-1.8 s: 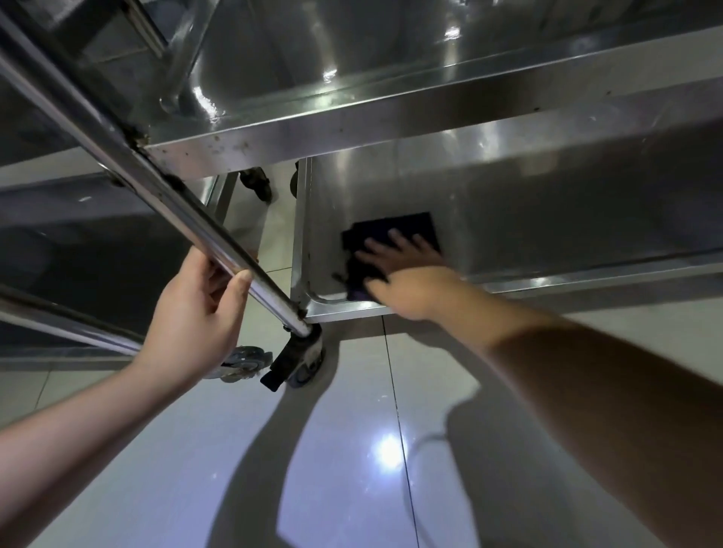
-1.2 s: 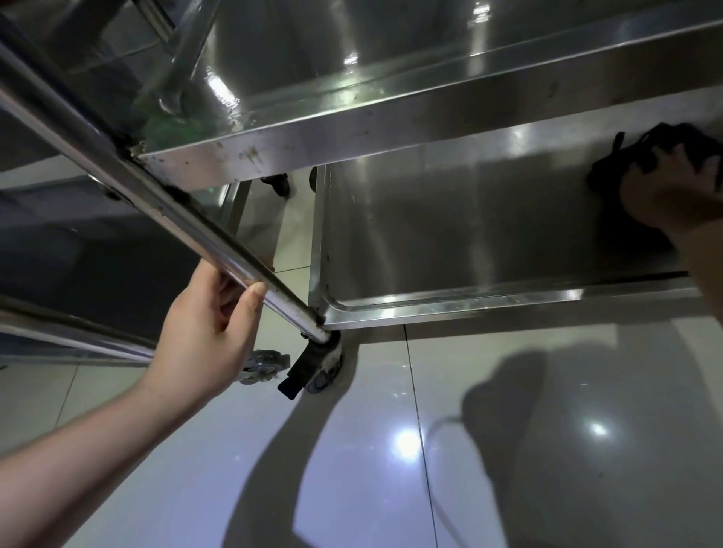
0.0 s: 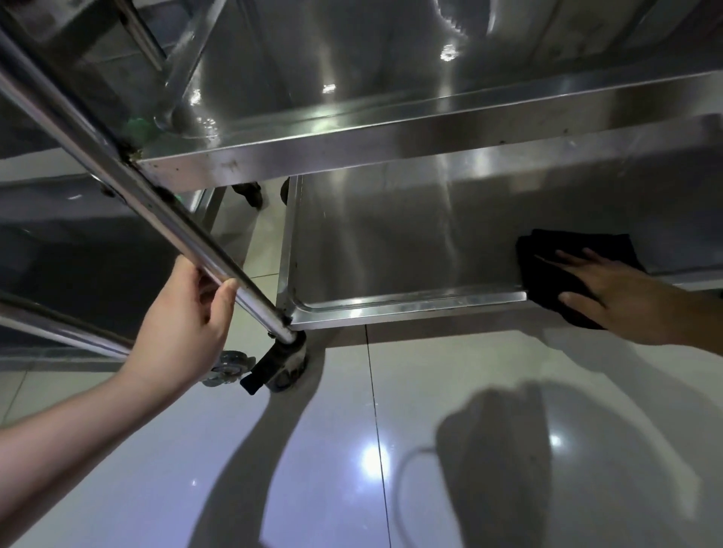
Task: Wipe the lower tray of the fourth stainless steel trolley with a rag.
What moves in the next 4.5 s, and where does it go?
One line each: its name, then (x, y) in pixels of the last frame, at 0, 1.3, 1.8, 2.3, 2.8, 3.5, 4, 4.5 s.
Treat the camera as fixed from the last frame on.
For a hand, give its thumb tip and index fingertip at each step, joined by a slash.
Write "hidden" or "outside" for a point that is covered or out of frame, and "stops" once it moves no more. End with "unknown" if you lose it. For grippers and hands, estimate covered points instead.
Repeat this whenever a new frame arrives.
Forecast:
dark purple rag: (574, 271) (580, 268) outside (571, 233) outside (623, 179) outside (576, 248)
left hand: (237, 283)/(225, 276) (504, 267)/(493, 246) (488, 275)/(477, 244) (494, 276)/(480, 245) stops
right hand: (564, 294)/(543, 255) (560, 290)/(547, 260) outside (554, 256)/(539, 226) (716, 184)/outside (597, 192)/(592, 173) outside (574, 278)/(557, 251)

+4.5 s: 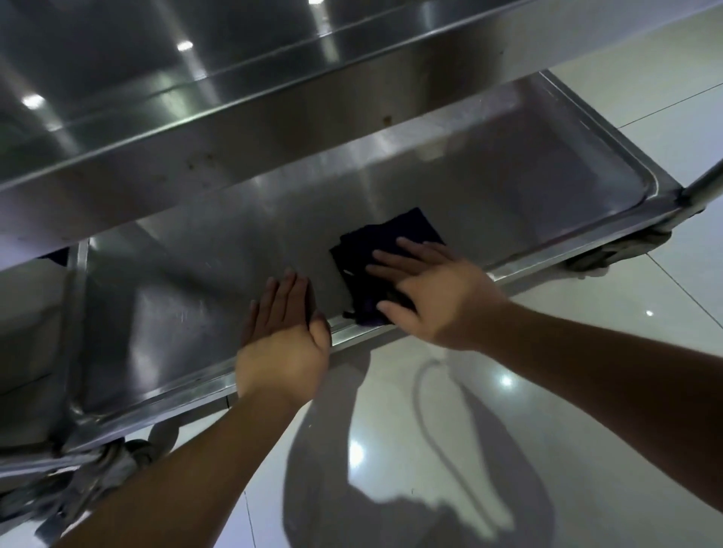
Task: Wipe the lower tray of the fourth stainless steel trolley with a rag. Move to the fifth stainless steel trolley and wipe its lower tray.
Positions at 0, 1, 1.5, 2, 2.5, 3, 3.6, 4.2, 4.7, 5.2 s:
dark purple rag: (386, 262) (384, 294) (362, 304) outside hidden hidden hidden hidden hidden hidden
left hand: (312, 315)/(299, 280) (310, 308)/(298, 271) (254, 357)/(250, 329) outside/(169, 463) unknown
right hand: (385, 303)/(375, 267) (369, 356)/(365, 290) (389, 338)/(341, 294) outside unknown

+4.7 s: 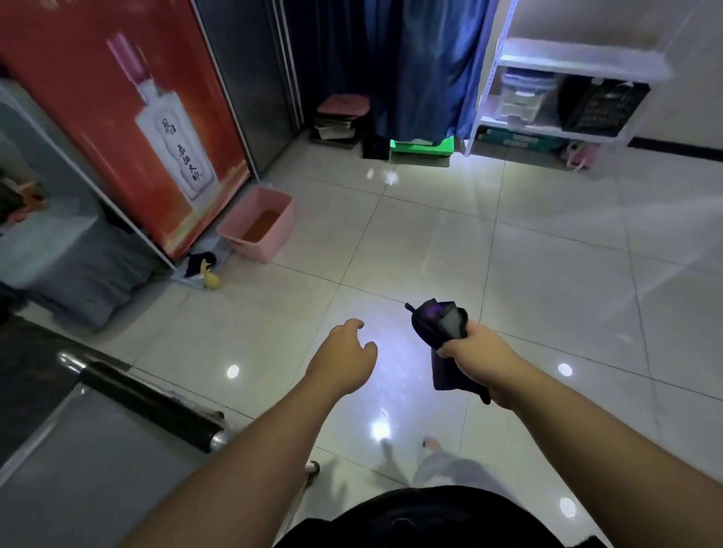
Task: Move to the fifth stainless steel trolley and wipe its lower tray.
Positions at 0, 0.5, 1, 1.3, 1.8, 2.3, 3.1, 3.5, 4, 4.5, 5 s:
dark purple rag: (447, 342) (340, 206) (204, 182) (128, 171) outside outside outside outside outside (67, 448) (163, 446)
left hand: (366, 338)/(359, 317) (280, 241)/(269, 234) (163, 225)/(150, 228) (82, 228)/(69, 236) outside outside outside outside outside/(11, 388) (96, 401)/(119, 400) (177, 411)/(200, 399)
right hand: (450, 357)/(445, 352) (341, 211)/(342, 211) (206, 187)/(200, 184) (131, 176)/(122, 171) outside outside outside outside outside (49, 458)/(59, 451) (152, 451)/(161, 448)

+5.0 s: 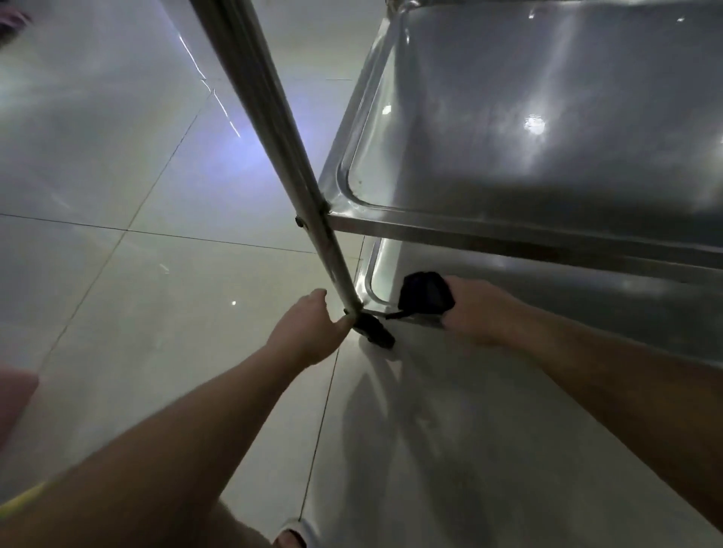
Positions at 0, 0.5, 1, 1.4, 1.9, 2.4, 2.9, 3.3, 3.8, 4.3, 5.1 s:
dark purple rag: (426, 295) (390, 284) (398, 225) (386, 225) (472, 282) (372, 238) (523, 227) (383, 280) (579, 312) (391, 269) (499, 274)
left hand: (354, 313)/(324, 290) (350, 279)/(346, 278) (351, 278)/(350, 280) (351, 279)/(348, 275) (353, 279)/(350, 280) (349, 277)/(346, 279) (350, 279)/(347, 280) (347, 277)/(343, 284) (347, 276)/(339, 273) stops
right hand: (442, 313)/(432, 302) (383, 316)/(368, 282) (383, 243)/(376, 216) (370, 241)/(360, 217) (450, 300)/(451, 269) (358, 262)/(349, 236) (499, 237)/(514, 219) (362, 301)/(351, 275) (546, 319)/(566, 295) (376, 295)/(365, 265) (470, 291)/(476, 261)

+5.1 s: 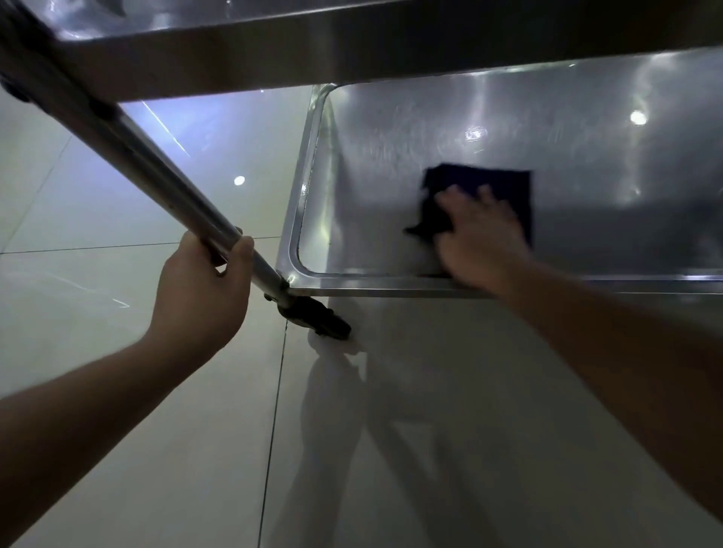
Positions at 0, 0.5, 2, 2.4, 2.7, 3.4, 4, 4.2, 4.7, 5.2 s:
dark purple rag: (474, 207) (533, 252) outside outside (549, 175) (683, 128) outside outside outside outside
left hand: (243, 236)/(233, 233) (243, 236)/(229, 244) (521, 242)/(500, 211) (522, 239)/(501, 207) (527, 236)/(502, 202) (529, 237)/(502, 204) (527, 238)/(500, 204) (523, 240)/(499, 205) (523, 241)/(494, 210) (518, 244)/(493, 212)
right hand: (439, 238)/(441, 197) (531, 297)/(499, 248) outside outside (537, 215)/(508, 183) (633, 148)/(632, 114) outside outside outside/(717, 159) outside

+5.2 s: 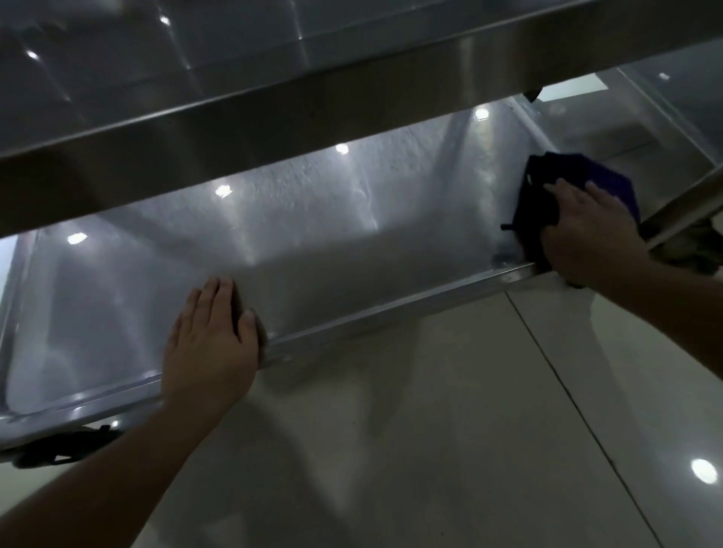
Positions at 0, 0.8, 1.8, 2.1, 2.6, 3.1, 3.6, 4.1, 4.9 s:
dark purple rag: (574, 206) (349, 309) (394, 471) outside hidden hidden hidden hidden hidden
left hand: (243, 313)/(221, 284) (246, 308)/(223, 279) (216, 419)/(221, 377) outside unknown
right hand: (548, 222)/(548, 195) (360, 354)/(337, 325) (336, 394)/(361, 441) outside unknown

